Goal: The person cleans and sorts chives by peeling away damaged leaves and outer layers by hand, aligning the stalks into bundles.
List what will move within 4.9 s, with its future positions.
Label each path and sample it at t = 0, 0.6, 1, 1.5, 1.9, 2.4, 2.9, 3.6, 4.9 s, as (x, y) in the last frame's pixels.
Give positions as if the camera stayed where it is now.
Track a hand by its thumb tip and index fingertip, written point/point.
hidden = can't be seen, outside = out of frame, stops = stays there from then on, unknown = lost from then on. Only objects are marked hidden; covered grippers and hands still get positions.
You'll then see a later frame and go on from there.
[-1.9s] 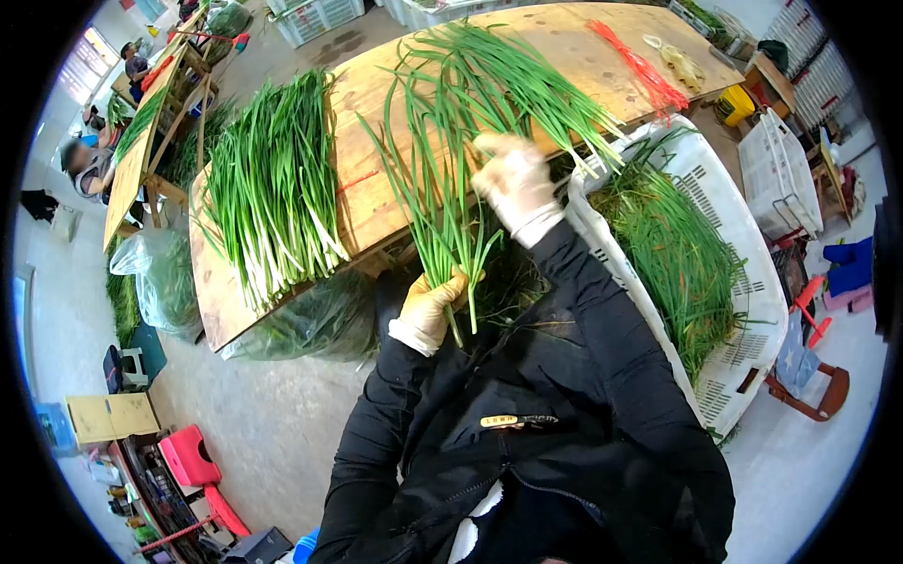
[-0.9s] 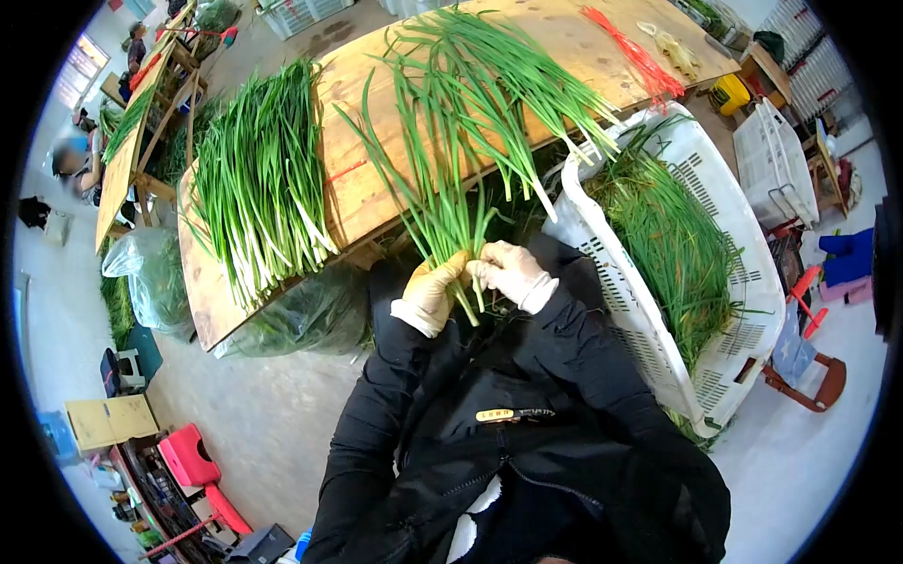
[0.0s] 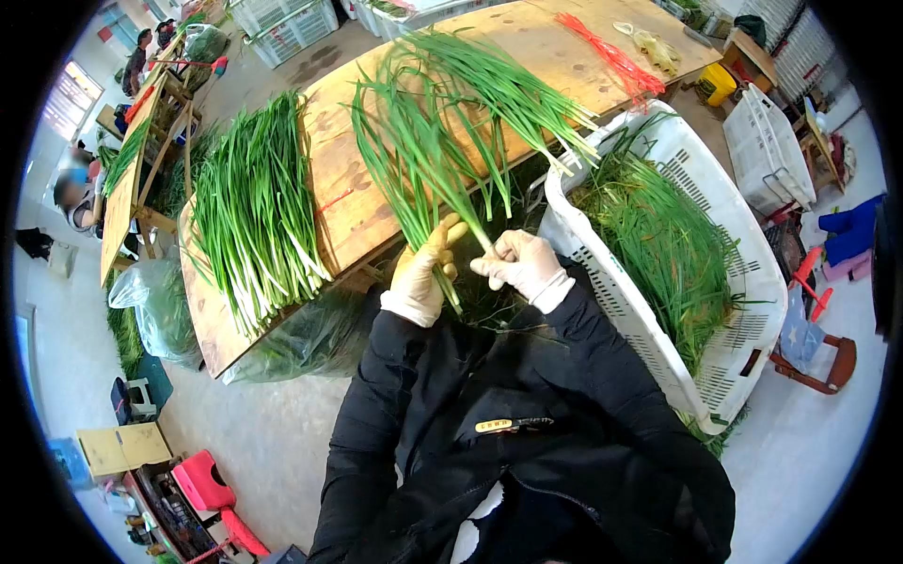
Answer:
bunch of green chives: (416, 197) (424, 206) (410, 209) (427, 204) (427, 197) (430, 213) (428, 201) (425, 203) (402, 169)
left hand: (436, 230)/(449, 221) (437, 253)/(447, 244) (432, 242)/(434, 233) (439, 254)/(461, 242) (457, 280)/(452, 266) (470, 280)/(468, 265) (475, 279)/(477, 260) (423, 262)/(476, 255) (453, 212)/(450, 194)
right hand: (477, 264)/(495, 264) (453, 268)/(459, 274) (487, 306)/(504, 312) (533, 231)/(504, 244) (528, 149)/(530, 137) (362, 123)/(374, 121) (359, 129)/(366, 126) (470, 77)/(459, 73) (508, 322)/(516, 324)

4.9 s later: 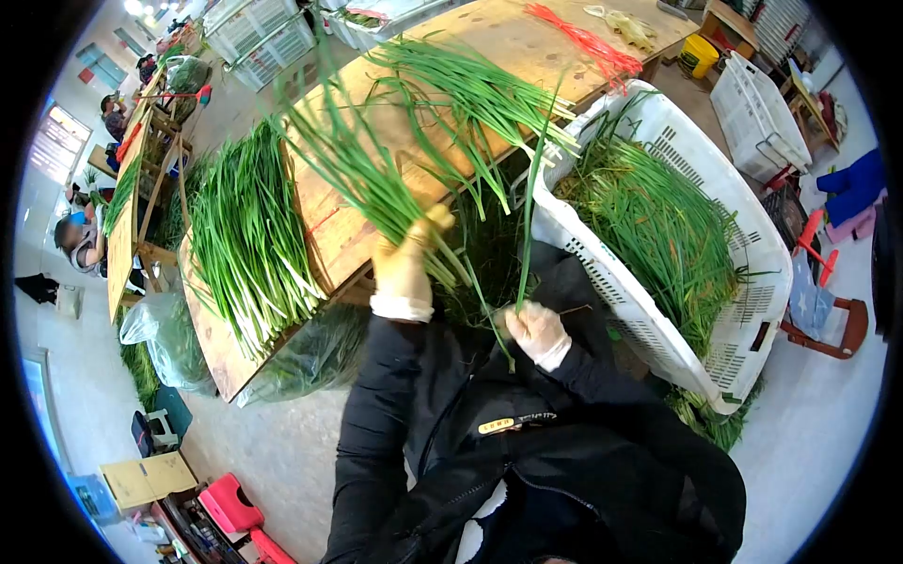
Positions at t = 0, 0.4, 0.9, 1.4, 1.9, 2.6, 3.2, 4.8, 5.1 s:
bunch of green chives: (375, 186) (371, 181) (389, 184) (367, 200) (358, 196) (351, 190) (374, 193) hidden (395, 213)
left hand: (429, 222)/(426, 204) (398, 213)/(424, 208) (434, 222)/(438, 214) (421, 232)/(422, 220) (401, 232)/(409, 222) (380, 224)/(379, 215) (419, 226)/(431, 224) unknown
right hand: (502, 323)/(512, 324) (514, 197)/(501, 216) (465, 247)/(477, 250) (456, 246)/(462, 250) (481, 230)/(481, 254) (519, 139)/(525, 139) (513, 163)/(496, 172) unknown

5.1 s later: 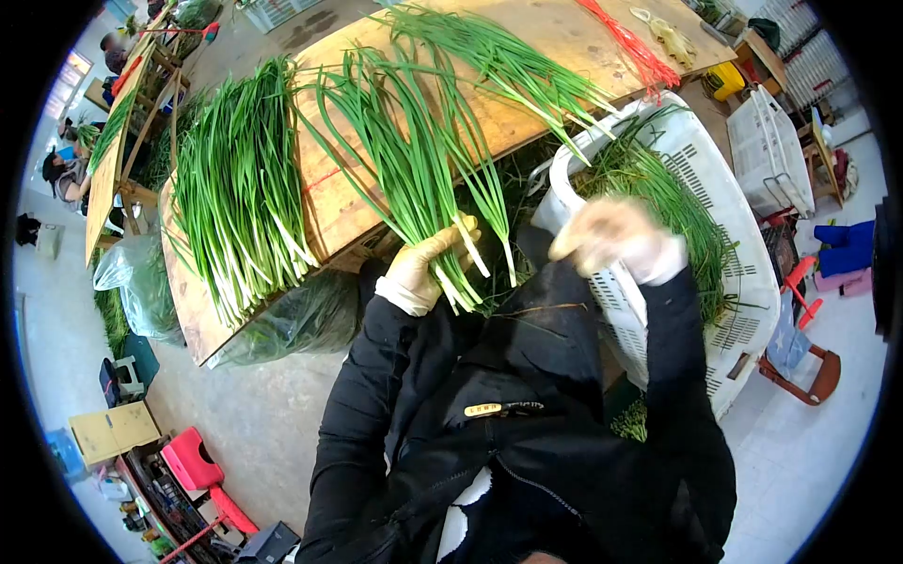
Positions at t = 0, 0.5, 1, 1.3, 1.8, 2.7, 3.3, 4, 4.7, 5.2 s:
bunch of green chives: (411, 183) (406, 178) (409, 177) (413, 177) (410, 177) (417, 172) (411, 179) (431, 182) (403, 176) (398, 150)
left hand: (450, 233)/(460, 218) (442, 219)/(455, 209) (454, 220)/(460, 211) (456, 223)/(457, 214) (453, 216)/(456, 214) (451, 214)/(459, 199) (451, 227)/(454, 209) (467, 242)/(471, 226) (442, 224)/(449, 214) (438, 199)/(452, 195)
right hand: (594, 238)/(578, 229) (491, 237)/(483, 262) (495, 228)/(496, 223) (471, 208)/(475, 205) (485, 202)/(479, 200) (482, 276)/(486, 261) (490, 275)/(485, 268) (500, 290)/(498, 287) (524, 250)/(514, 243) (567, 144)/(585, 137)

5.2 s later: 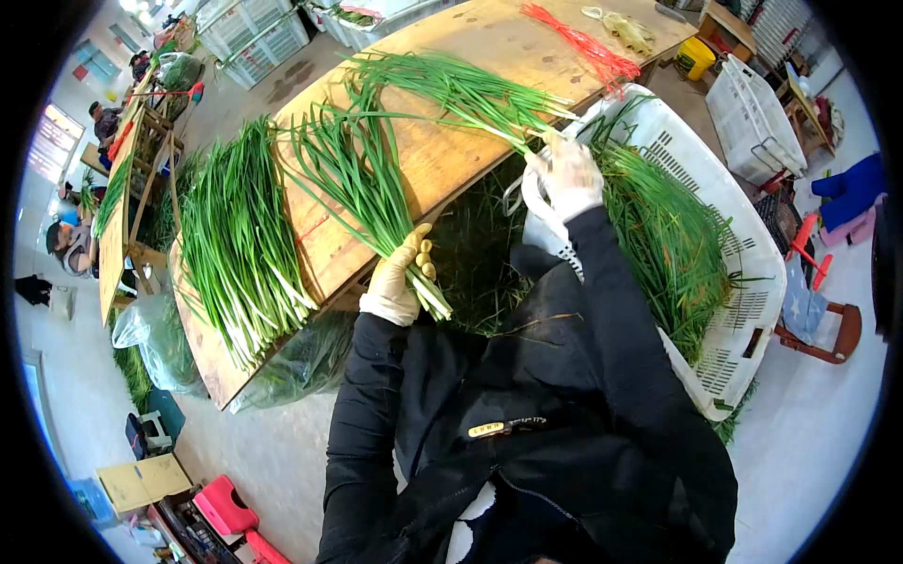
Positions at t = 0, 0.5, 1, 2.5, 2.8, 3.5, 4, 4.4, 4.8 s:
bunch of green chives: (370, 195) (365, 184) (388, 189) (391, 197) (396, 198) (356, 196) (348, 174) (384, 197) (379, 204)
left hand: (412, 233)/(426, 228) (409, 229)/(421, 213) (437, 236)/(440, 233) (442, 254)/(444, 241) (440, 252)/(441, 244) (383, 254)/(383, 236) (386, 225)/(397, 209) (434, 246)/(431, 232) (420, 251)/(424, 243)
right hand: (526, 160)/(544, 149) (510, 142)/(504, 157) (448, 249)/(457, 250) (460, 285)/(462, 292) (464, 290)/(474, 287) (531, 217)/(541, 221) (527, 179)/(517, 188) (493, 225)/(494, 204) (478, 264)/(483, 243)

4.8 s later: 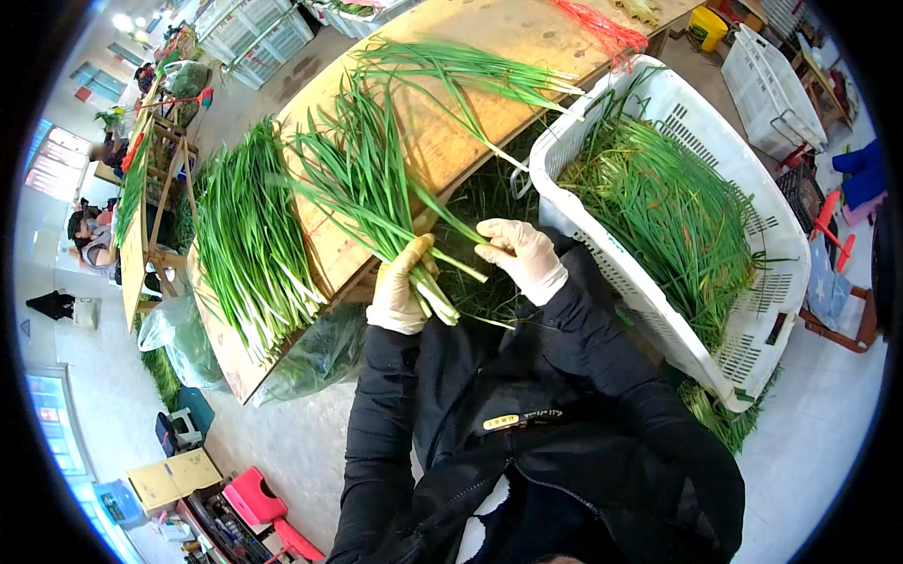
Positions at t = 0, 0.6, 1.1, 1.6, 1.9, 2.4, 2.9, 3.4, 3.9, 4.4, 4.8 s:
bunch of green chives: (377, 197) (398, 206) (370, 182) (381, 186) (392, 188) (384, 186) (379, 193) (407, 193) (407, 189) (385, 165) (353, 170)
left hand: (421, 242)/(426, 233) (441, 254)/(445, 239) (415, 219)/(418, 206) (427, 220)/(427, 204) (431, 230)/(438, 216) (434, 225)/(434, 215) (433, 233)/(427, 218) (453, 239)/(451, 222) (449, 237)/(450, 220) (434, 222)/(438, 201) (382, 212)/(403, 197)
right hand: (483, 252)/(486, 230) (463, 287)/(463, 279) (496, 166)/(501, 169) (489, 235)/(473, 250) (454, 245)/(456, 246) (464, 261)/(465, 259) (516, 320)/(511, 327) (476, 268)/(470, 274) (528, 271)/(521, 286) (566, 170)/(568, 141) (528, 134)/(527, 155)

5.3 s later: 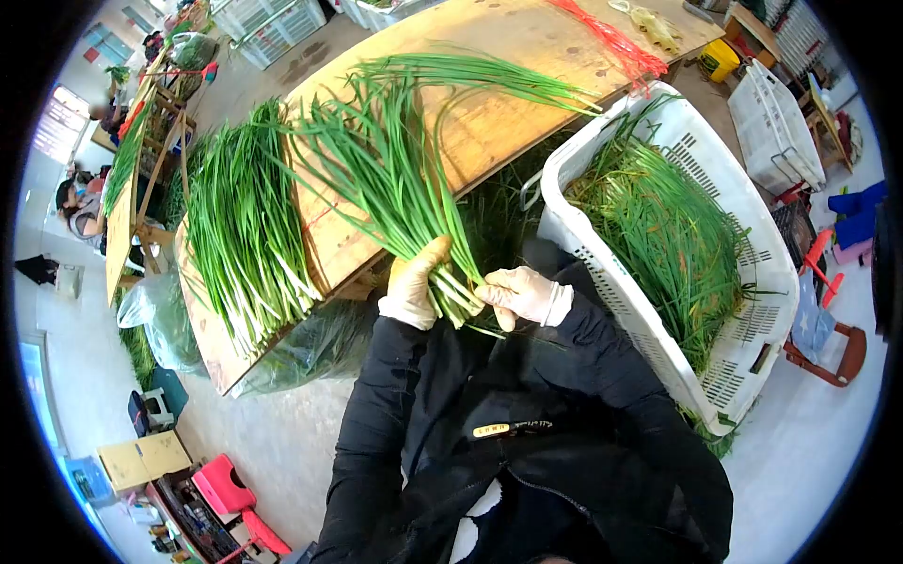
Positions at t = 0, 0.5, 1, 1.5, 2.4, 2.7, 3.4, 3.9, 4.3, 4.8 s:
bunch of green chives: (402, 197) (410, 207) (408, 199) (406, 190) (424, 167) (410, 158) (370, 163) (370, 178) stops
small loose pile of chives: (505, 78) (505, 78) (505, 78) (505, 78) (505, 78) (509, 73) (502, 110) stops
left hand: (440, 241)/(440, 239) (447, 251)/(448, 248) (444, 253)/(446, 251) (434, 257)/(443, 246) (465, 223)/(467, 216) (435, 233)/(439, 208) (391, 210)/(404, 196) (393, 232)/(403, 216) stops
right hand: (482, 289)/(484, 303) (483, 247)/(483, 240) (509, 300)/(505, 280) (576, 138)/(582, 125) (492, 271)/(498, 286) (580, 89)/(593, 83) (555, 66)/(550, 72) (547, 60)/(543, 57) (513, 10)/(508, 12) (667, 104)/(600, 99)

